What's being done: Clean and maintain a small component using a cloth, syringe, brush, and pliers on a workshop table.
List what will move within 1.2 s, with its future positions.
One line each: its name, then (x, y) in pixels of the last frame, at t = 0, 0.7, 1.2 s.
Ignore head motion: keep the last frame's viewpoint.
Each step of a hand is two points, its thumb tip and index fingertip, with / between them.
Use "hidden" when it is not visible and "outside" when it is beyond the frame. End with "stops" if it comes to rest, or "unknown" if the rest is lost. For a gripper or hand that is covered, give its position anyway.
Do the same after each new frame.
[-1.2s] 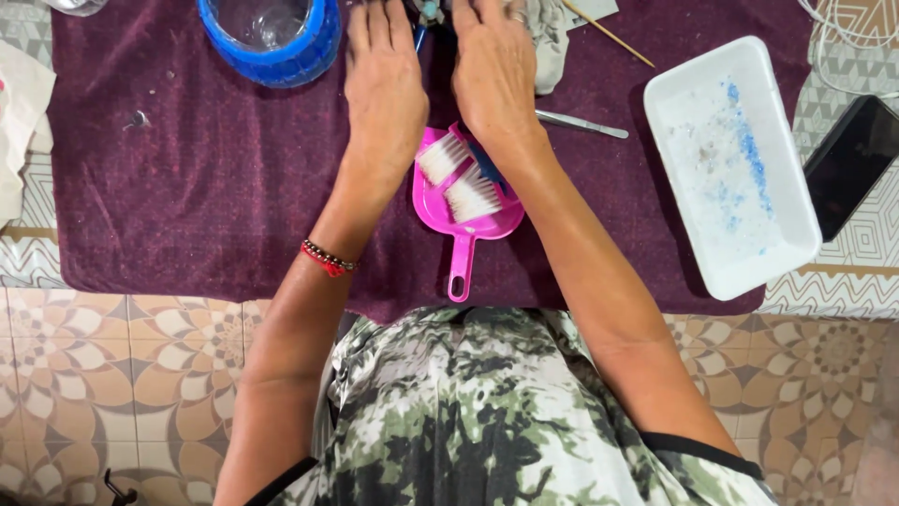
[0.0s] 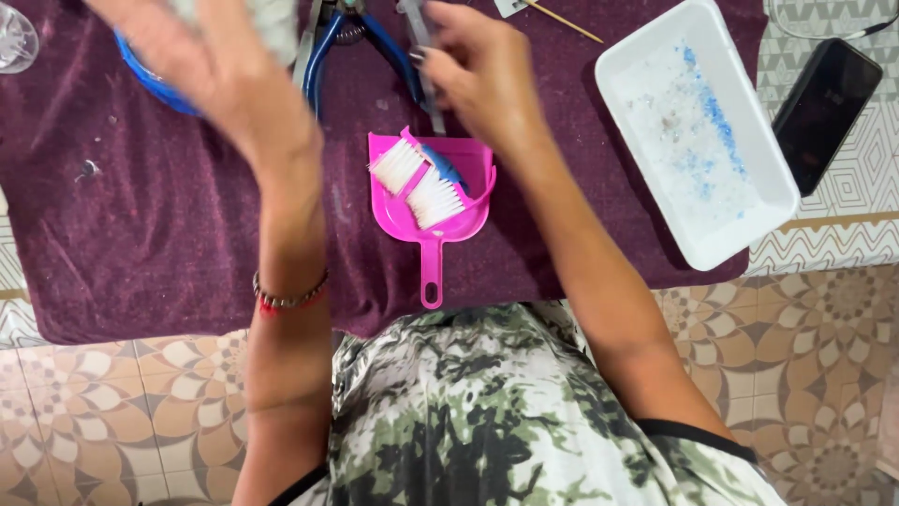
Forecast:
crumpled grey-white cloth: (267, 28) (349, 78) (356, 88)
thin wooden stick: (562, 20) (466, 18) (357, 17)
left hand: outside (351, 101)/(342, 73) (356, 68)/outside
right hand: (432, 57)/(427, 21) (538, 22)/(527, 16) outside

